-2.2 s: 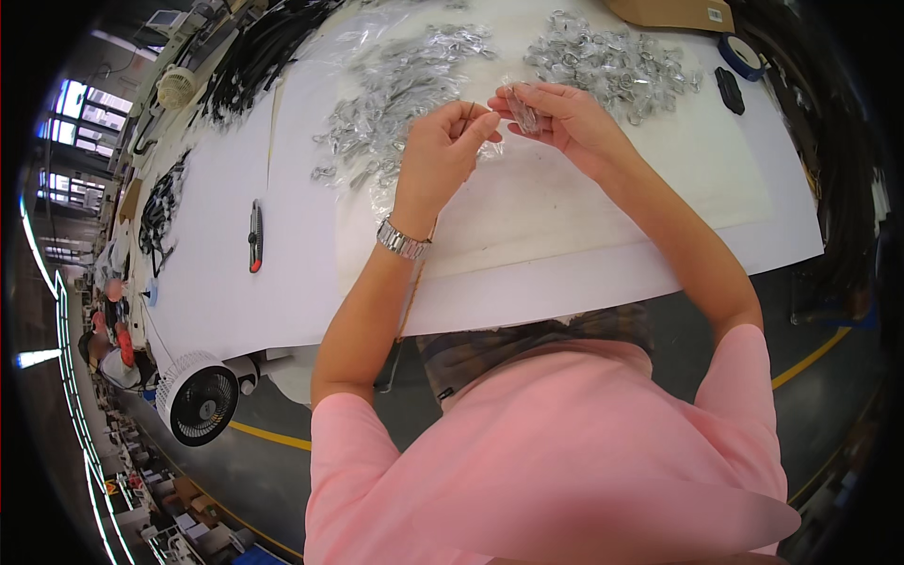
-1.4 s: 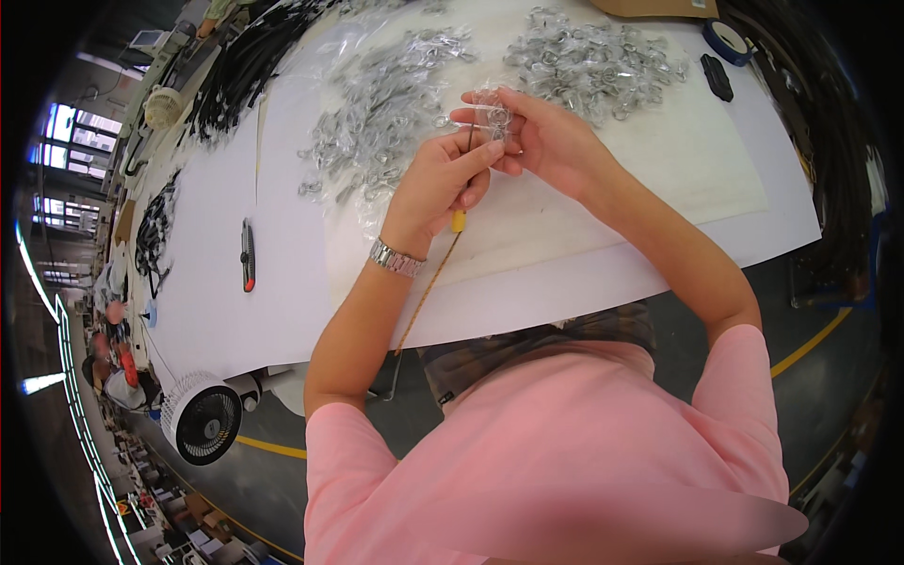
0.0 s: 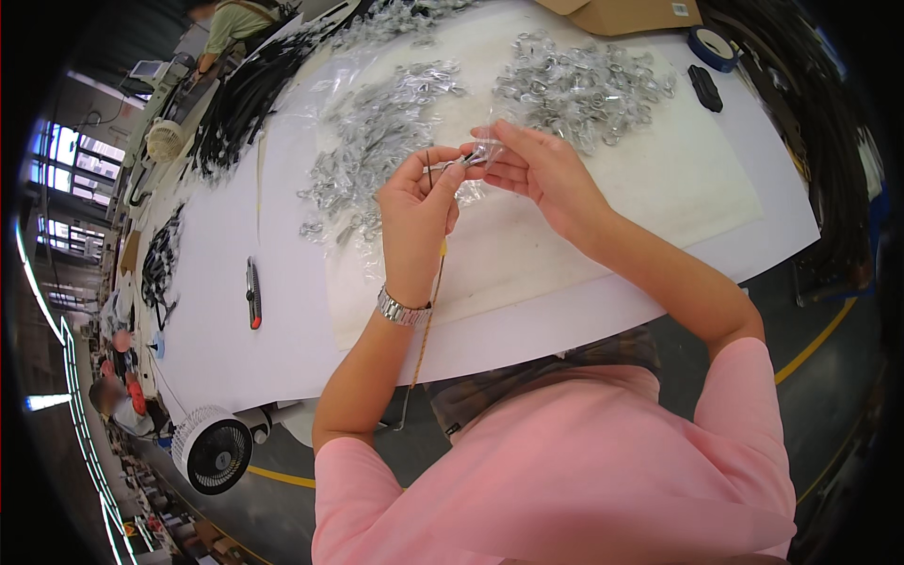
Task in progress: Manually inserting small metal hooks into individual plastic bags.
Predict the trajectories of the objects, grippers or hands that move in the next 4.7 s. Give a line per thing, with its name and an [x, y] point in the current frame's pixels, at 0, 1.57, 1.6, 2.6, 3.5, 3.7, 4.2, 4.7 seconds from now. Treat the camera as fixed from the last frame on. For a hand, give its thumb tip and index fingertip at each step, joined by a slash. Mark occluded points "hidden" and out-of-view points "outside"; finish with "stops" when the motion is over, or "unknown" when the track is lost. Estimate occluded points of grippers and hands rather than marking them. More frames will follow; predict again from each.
yellow-handled awl with cord: [442, 246] [431, 244] [433, 246] [405, 243] [387, 245] [383, 248] [396, 271] [405, 261]
metal snap hook: [460, 160] [466, 180] [467, 179] [459, 169] hidden hidden hidden hidden
small clear plastic bag: [483, 150] [447, 165] [448, 166] [434, 172] hidden hidden hidden hidden
metal snap hook: hidden hidden hidden hidden [448, 188] [448, 188] [454, 175] [466, 188]
small clear plastic bag: hidden hidden hidden hidden [459, 185] [459, 185] [468, 173] [483, 203]
left hand: [461, 163]/[463, 151] [455, 163]/[458, 165] [456, 163]/[459, 163] [443, 174]/[467, 157] [404, 146]/[426, 143] [390, 144]/[410, 142] [429, 150]/[431, 154] [452, 155]/[451, 163]
right hand: [505, 122]/[477, 136] [469, 187]/[465, 183] [470, 186]/[466, 185] [479, 169]/[478, 191] [525, 89]/[504, 106] [466, 191]/[473, 163] [477, 157]/[477, 166] [469, 175]/[469, 186]

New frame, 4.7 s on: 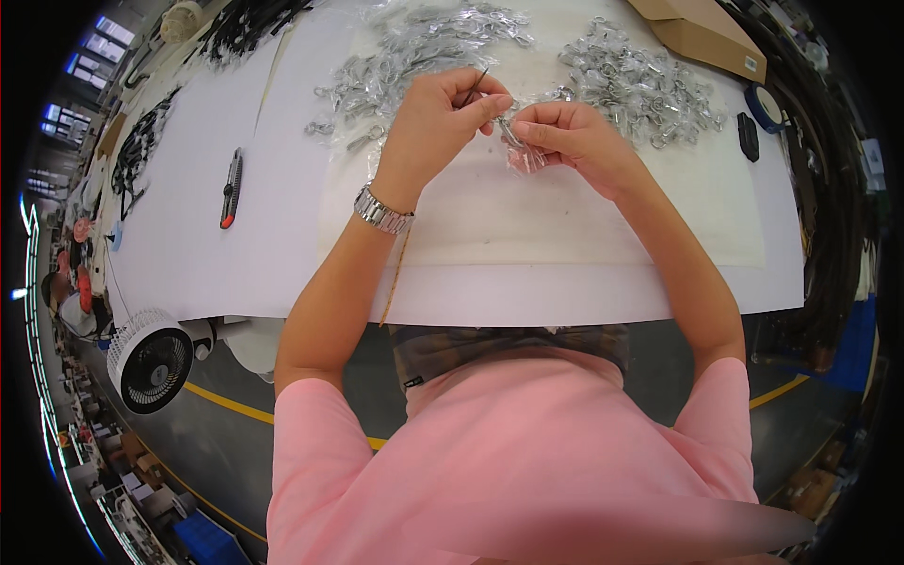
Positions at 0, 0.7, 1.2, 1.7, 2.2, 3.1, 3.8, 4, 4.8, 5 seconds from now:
yellow-handled awl with cord: [421, 186] [417, 181] [423, 203] [478, 193] [455, 185] [447, 199] [452, 171] stops
metal snap hook: [511, 133] [518, 119] [544, 124] [536, 117] [524, 117] [525, 100] [528, 136] [531, 133] [533, 140] [531, 141]
small clear plastic bag: [525, 153] [535, 143] [541, 137] [533, 108] [536, 113] [528, 95] [516, 98] [508, 100] [510, 109] [507, 108]
left hand: [512, 95]/[503, 103] [506, 100]/[488, 131] [510, 103]/[503, 112] [540, 118]/[543, 135] [524, 125]/[524, 130] [517, 102]/[512, 84] [518, 102]/[522, 107] [522, 110]/[512, 115] [517, 109]/[526, 118] [509, 110]/[520, 118]
right hand: [520, 121]/[511, 133] [522, 129]/[524, 146] [531, 109]/[518, 128] [547, 82]/[509, 93] [555, 89]/[529, 97] [565, 87]/[532, 95] [532, 104]/[516, 126] [530, 106]/[516, 132] [534, 117]/[510, 136] [532, 118]/[508, 137]

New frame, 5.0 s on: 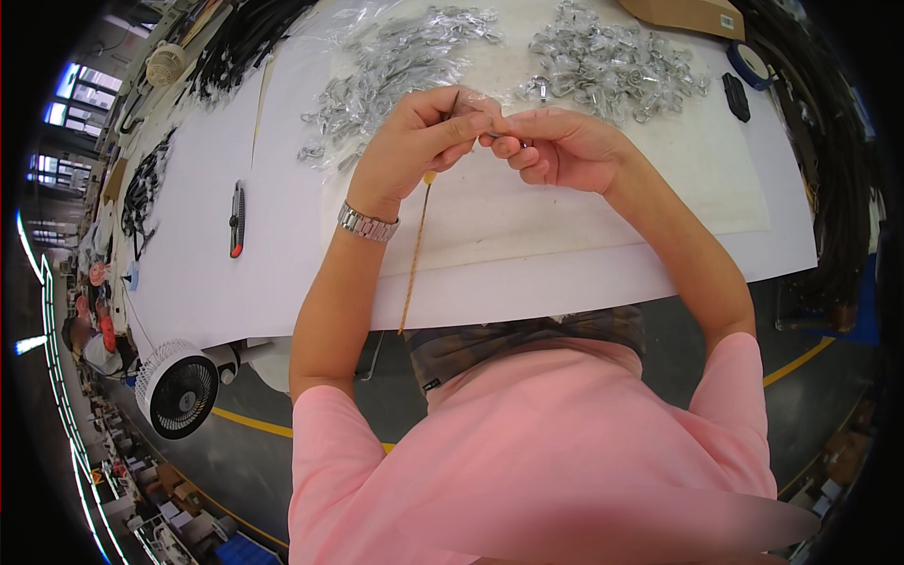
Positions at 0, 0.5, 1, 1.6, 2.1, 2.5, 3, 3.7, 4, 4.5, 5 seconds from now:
yellow-handled awl with cord: [429, 175] [421, 193] [424, 232] [416, 189] [406, 198] [414, 189] [404, 202] [458, 193] [469, 198] [447, 191] [443, 184]
metal snap hook: [508, 137] [498, 106] [500, 105] hidden hidden hidden hidden hidden hidden hidden hidden
metal snap hook: hidden hidden hidden [484, 94] [486, 113] [493, 116] [497, 134] [510, 108] [513, 113] [504, 113] [481, 109]
small clear plastic bag: hidden hidden hidden [478, 90] [504, 124] [507, 136] [502, 153] [508, 105] [503, 102] [514, 110] [518, 93]
left hand: [481, 111]/[494, 117] [482, 109]/[505, 96] [484, 104]/[496, 87] [436, 77]/[455, 78] [479, 94]/[466, 125] [478, 104]/[473, 133] [481, 107]/[473, 127] [511, 114]/[515, 122] [507, 110]/[527, 127] [503, 121]/[505, 124] [485, 104]/[492, 113]
right hand: [505, 114]/[486, 137] [507, 101]/[501, 118] [506, 109]/[494, 120] [495, 96]/[497, 82] [498, 113]/[506, 127] [503, 120]/[500, 136] [501, 126]/[485, 144] [510, 76]/[481, 91] [521, 77]/[489, 96] [526, 78]/[499, 89] [539, 69]/[512, 78]

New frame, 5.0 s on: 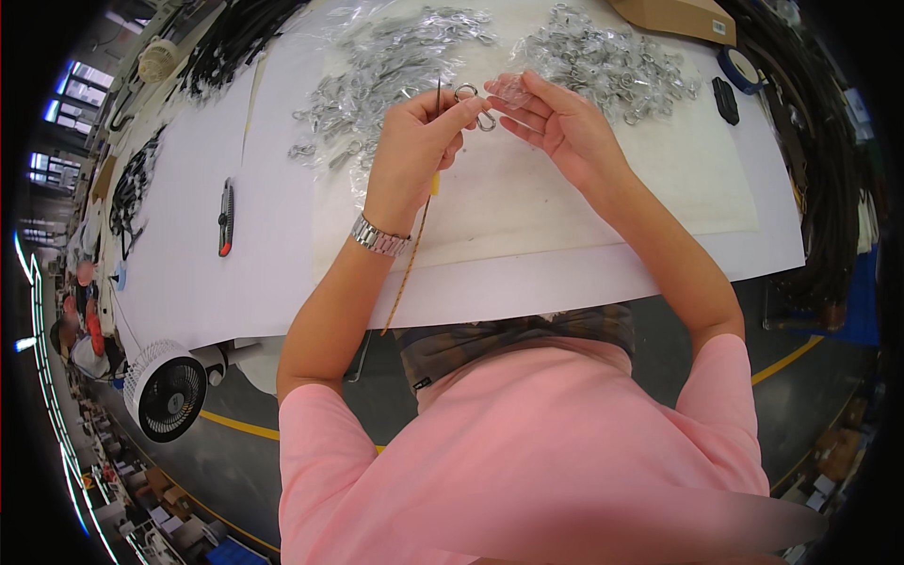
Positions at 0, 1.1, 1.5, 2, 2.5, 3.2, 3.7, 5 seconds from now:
yellow-handled awl with cord: [435, 182] [428, 176] [418, 201] [401, 162] [411, 217] [380, 187] [383, 180] [402, 195]
metal snap hook: [475, 109] [495, 126] [488, 121] [481, 116] [493, 105] hidden hidden hidden
small clear plastic bag: [511, 93] [486, 91] [462, 106] [448, 98] [485, 101] hidden hidden hidden
metal snap hook: hidden hidden hidden hidden hidden hidden [449, 136] [494, 130]
small clear plastic bag: hidden hidden hidden hidden hidden hidden [463, 134] [509, 147]
left hand: [480, 103]/[486, 113] [470, 90]/[480, 92] [478, 106]/[480, 106] [430, 84]/[446, 77] [479, 111]/[497, 96] [380, 59]/[402, 59] [415, 62]/[423, 69] [487, 122]/[470, 137]
right hand: [534, 70]/[506, 79] [498, 97]/[479, 94] [482, 126]/[475, 132] [494, 117]/[492, 136] [499, 108]/[501, 132] [434, 131]/[437, 112] [483, 109]/[483, 115] [492, 132]/[490, 135]

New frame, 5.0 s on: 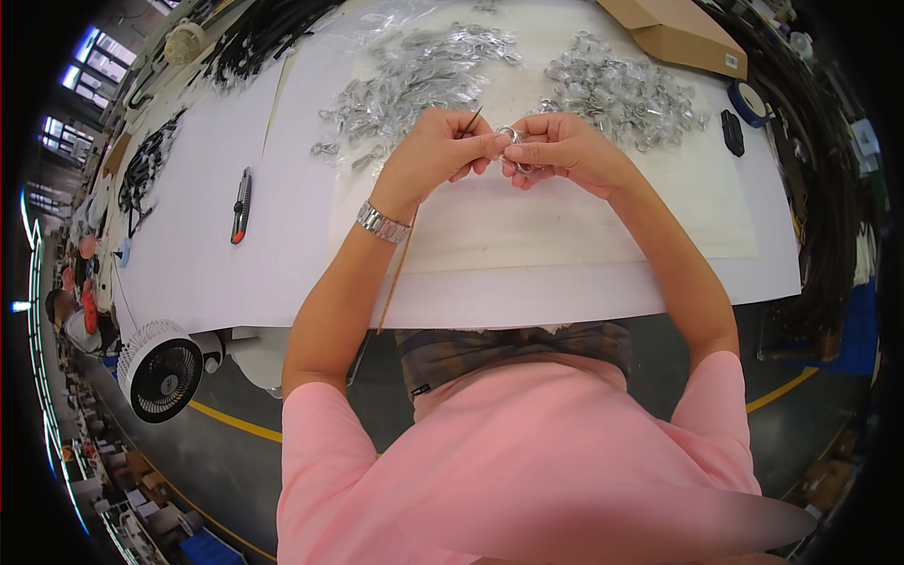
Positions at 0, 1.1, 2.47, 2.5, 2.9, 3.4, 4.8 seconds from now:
yellow-handled awl with cord: [421, 201] [473, 203] [456, 192] [455, 192] [444, 221] [443, 209] [432, 181]
metal snap hook: [514, 147] [522, 130] [502, 118] [502, 118] [513, 123] [523, 123] [503, 131]
small clear plastic bag: [527, 164] [518, 118] [536, 117] [537, 120] [530, 117] [529, 102] [484, 113]
left hand: [508, 138]/[491, 151] [527, 132]/[533, 144] [495, 114]/[504, 112] [495, 114]/[504, 112] [510, 124]/[502, 131] [498, 112]/[501, 129] [473, 111]/[487, 113]
right hand: [512, 148]/[509, 152] [533, 105]/[502, 115] [563, 96]/[536, 107] [562, 96]/[535, 108] [559, 100]/[529, 99] [540, 112]/[522, 102] [519, 136]/[518, 164]

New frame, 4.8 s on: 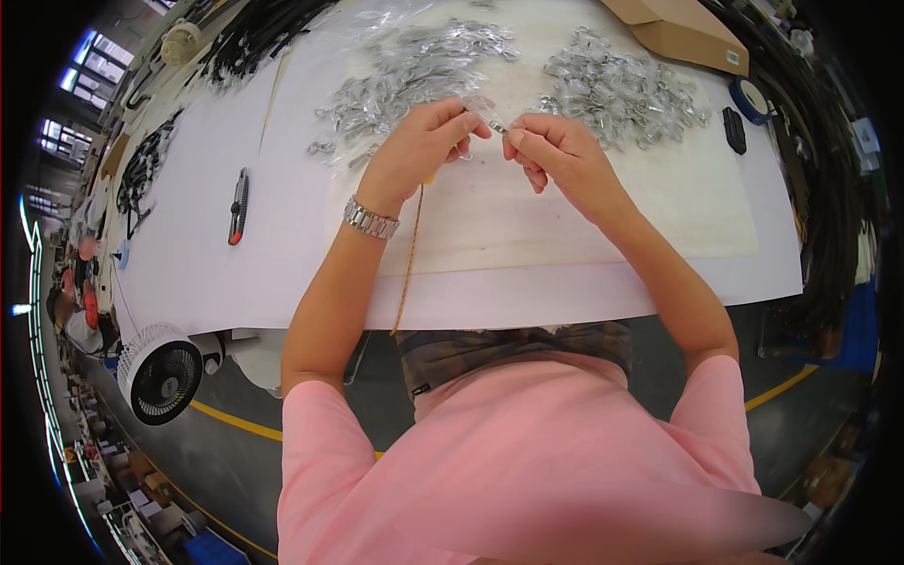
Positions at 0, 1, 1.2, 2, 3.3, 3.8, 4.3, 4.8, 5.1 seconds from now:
yellow-handled awl with cord: [428, 179] [409, 201] [407, 195] [396, 166] [410, 204] [422, 200] [421, 205] [436, 188] [433, 196]
metal snap hook: hidden [448, 151] [448, 151] [448, 151] [496, 128] [491, 129] [502, 138] [506, 146] [502, 149]
small clear plastic bag: hidden [440, 145] [440, 145] [440, 145] [508, 143] [504, 143] [509, 143] [509, 159] [507, 155]
left hand: [469, 108]/[484, 110] [449, 74]/[471, 84] [436, 77]/[461, 87] [406, 66]/[425, 69] [486, 112]/[484, 122] [494, 135]/[494, 127] [497, 125]/[487, 145] [497, 128]/[491, 135] [504, 137]/[486, 150]
right hand: [516, 133]/[515, 162] [604, 81]/[548, 79] [621, 369]/[321, 451] [452, 148]/[464, 138] [506, 122]/[499, 132] [513, 122]/[502, 149] [503, 143]/[498, 156] [502, 152]/[494, 174] [500, 157]/[499, 163]

